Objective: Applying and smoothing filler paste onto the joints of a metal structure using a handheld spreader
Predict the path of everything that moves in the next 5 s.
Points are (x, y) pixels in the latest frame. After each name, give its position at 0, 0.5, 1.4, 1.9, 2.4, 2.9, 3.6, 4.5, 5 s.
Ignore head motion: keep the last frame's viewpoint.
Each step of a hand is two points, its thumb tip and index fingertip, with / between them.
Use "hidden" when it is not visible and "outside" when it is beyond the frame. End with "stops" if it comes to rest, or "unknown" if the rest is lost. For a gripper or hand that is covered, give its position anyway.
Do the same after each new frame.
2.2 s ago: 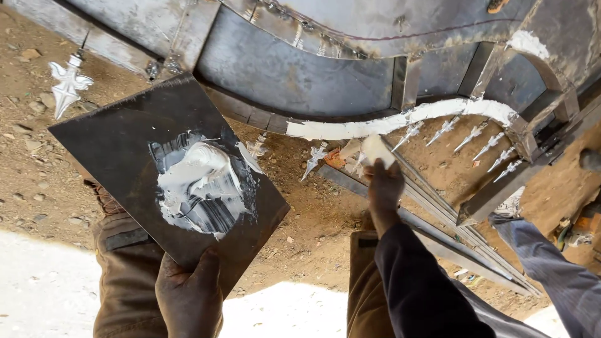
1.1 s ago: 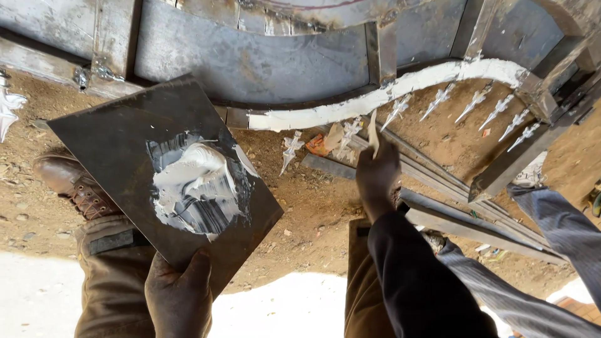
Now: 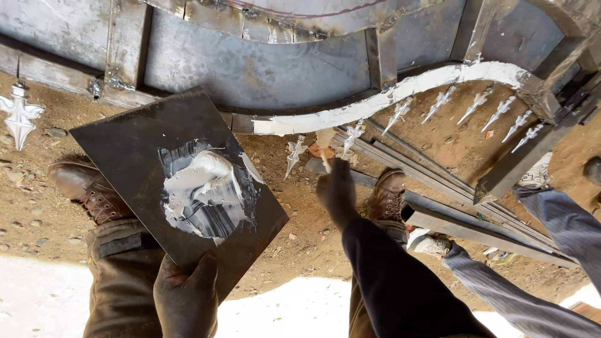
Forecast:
dark metal plate with filler paste: (188, 186) (170, 191) (133, 195) (138, 201) (154, 198) (162, 200) (154, 202) (157, 202) (136, 199)
small white plastic spreader: (324, 150) (334, 134) (321, 140) (278, 139) (291, 145) (311, 139) (319, 157) (284, 149) (290, 161)
left hand: (212, 256)/(207, 241) (200, 260)/(195, 248) (170, 265)/(166, 256) (173, 269)/(168, 255) (188, 263)/(183, 250) (194, 261)/(187, 245) (184, 266)/(181, 252) (187, 268)/(184, 250) (178, 268)/(170, 255)
right hand: (328, 177)/(331, 162) (333, 146)/(341, 120) (318, 152)/(321, 142) (270, 154)/(279, 143) (296, 153)/(296, 151) (318, 140)/(315, 140) (319, 172)/(327, 163) (273, 160)/(284, 152) (285, 176)/(294, 159)

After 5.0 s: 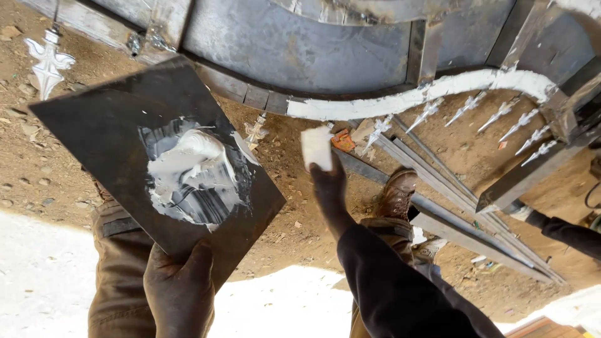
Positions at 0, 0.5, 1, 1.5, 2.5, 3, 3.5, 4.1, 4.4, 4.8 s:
dark metal plate with filler paste: (171, 167) (160, 170) (223, 153) (259, 126) (163, 142) (175, 146) (179, 151) (181, 155) (158, 146) (134, 138)
small white plastic spreader: (316, 149) (323, 140) (269, 142) (295, 159) (324, 35) (352, 18) (366, 25) (391, 40) (361, 12) (298, 18)
left hand: (207, 244)/(199, 229) (198, 243)/(191, 227) (235, 236)/(238, 231) (246, 219)/(240, 228) (190, 223)/(179, 203) (192, 225)/(187, 215) (192, 225)/(188, 217) (192, 226)/(187, 214) (175, 226)/(160, 198) (156, 222)/(139, 192)
right hand: (310, 164)/(320, 148) (322, 145)/(326, 135) (294, 153)/(277, 141) (306, 162)/(297, 152) (326, 57)/(319, 30) (360, 32)/(359, 9) (371, 48)/(368, 23) (397, 59)/(395, 42) (362, 34)/(362, 12) (302, 43)/(299, 21)

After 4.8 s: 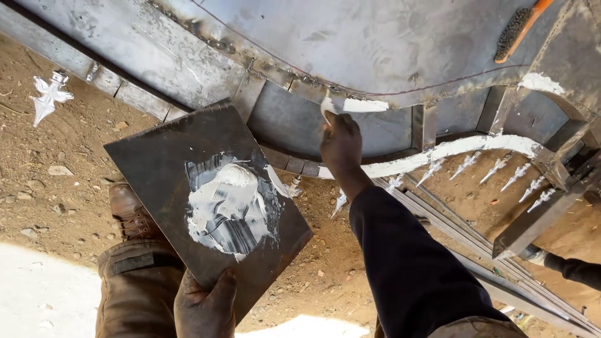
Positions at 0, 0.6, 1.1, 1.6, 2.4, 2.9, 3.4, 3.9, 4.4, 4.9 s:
dark metal plate with filler paste: (218, 205) (208, 208) (202, 206) (204, 209) (216, 209) (218, 204) (236, 213) (229, 220) (227, 215) (232, 218)
small white plastic spreader: (328, 109) (318, 104) (366, 118) (309, 98) (326, 119) (324, 131) (338, 174) (327, 167) (350, 158) (315, 192)
left hand: (233, 270)/(217, 246) (225, 275)/(215, 256) (213, 280)/(204, 255) (216, 279)/(208, 255) (231, 274)/(212, 242) (239, 269)/(232, 252) (256, 271)/(244, 249) (250, 276)/(245, 257) (250, 278)/(246, 267) (252, 279)/(250, 270)
right hand: (331, 126)/(328, 111) (322, 127)/(319, 103) (363, 127)/(366, 123) (305, 107)/(309, 97) (326, 130)/(325, 126) (328, 143)/(330, 133) (356, 179)/(345, 171) (342, 176)/(329, 164) (361, 169)/(352, 153) (318, 210)/(312, 191)

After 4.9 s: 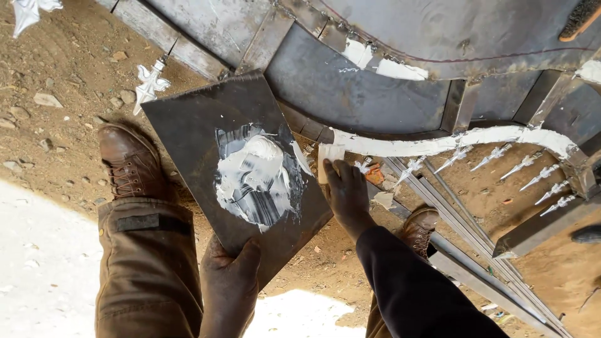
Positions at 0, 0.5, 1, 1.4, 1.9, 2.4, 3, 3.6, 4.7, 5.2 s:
dark metal plate with filler paste: (240, 175) (246, 174) (246, 176) (278, 174) (282, 180) (292, 187) (226, 160) (243, 170) (208, 158) (237, 162)
small white plastic spreader: (330, 161) (342, 138) (333, 173) (336, 168) (327, 197) (358, 182) (382, 187) (353, 165) (356, 183) (356, 170)
left hand: (255, 244)/(254, 234) (258, 244)/(255, 237) (258, 243)/(256, 234) (273, 246)/(276, 247) (272, 250)/(272, 254) (277, 255)/(280, 247) (248, 232)/(234, 210) (259, 239)/(246, 220) (235, 229)/(216, 205) (254, 229)/(238, 205)
right hand: (330, 182)/(327, 160) (349, 160)/(340, 140) (342, 187)/(337, 173) (359, 174)/(349, 167) (347, 197)/(335, 197) (372, 177)/(369, 172) (381, 201)/(386, 194) (347, 173)/(360, 155) (362, 193)/(364, 181) (359, 178)/(361, 176)

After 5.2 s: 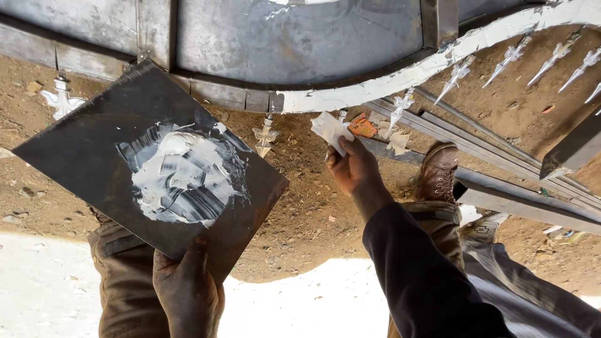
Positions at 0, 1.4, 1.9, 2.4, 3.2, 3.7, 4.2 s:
dark metal plate with filler paste: (164, 171) outside outside outside (69, 181) (94, 184) (94, 190)
small white plastic spreader: (332, 132) outside (221, 0) outside outside outside (280, 4)
left hand: (206, 238)/(184, 215) (47, 290)/(12, 262) (61, 277)/(41, 250) (72, 270)/(57, 248) (126, 256)/(114, 236) (144, 257)/(131, 237) (144, 262)/(132, 240)
right hand: (338, 140)/(340, 138) outside (250, 44)/(213, 13) outside (332, 3)/outside (336, 10)/outside (320, 14)/outside

